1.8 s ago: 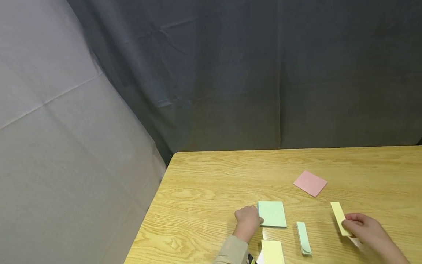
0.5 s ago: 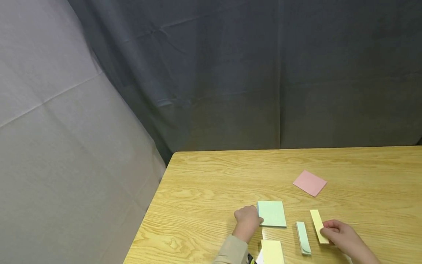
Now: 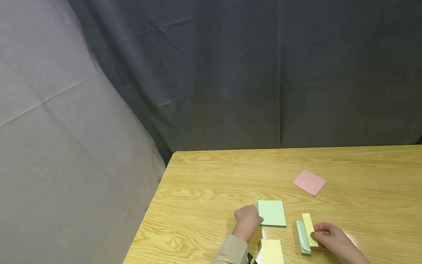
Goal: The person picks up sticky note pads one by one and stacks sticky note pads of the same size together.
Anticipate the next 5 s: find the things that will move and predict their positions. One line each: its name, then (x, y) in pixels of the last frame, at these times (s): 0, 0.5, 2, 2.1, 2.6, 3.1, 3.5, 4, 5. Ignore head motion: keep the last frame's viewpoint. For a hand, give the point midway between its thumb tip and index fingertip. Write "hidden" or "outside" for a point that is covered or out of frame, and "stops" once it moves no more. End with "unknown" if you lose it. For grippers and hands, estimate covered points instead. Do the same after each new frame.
narrow yellow sticky note pad: (310, 230) (304, 234) stops
right hand: (316, 230) (310, 236) (316, 229) (320, 226) (335, 207) (339, 198) (336, 192) (325, 193) (323, 195)

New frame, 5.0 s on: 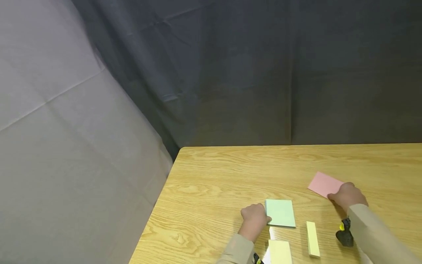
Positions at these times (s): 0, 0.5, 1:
pink square sticky note pad: (326, 186) (331, 191) (336, 197)

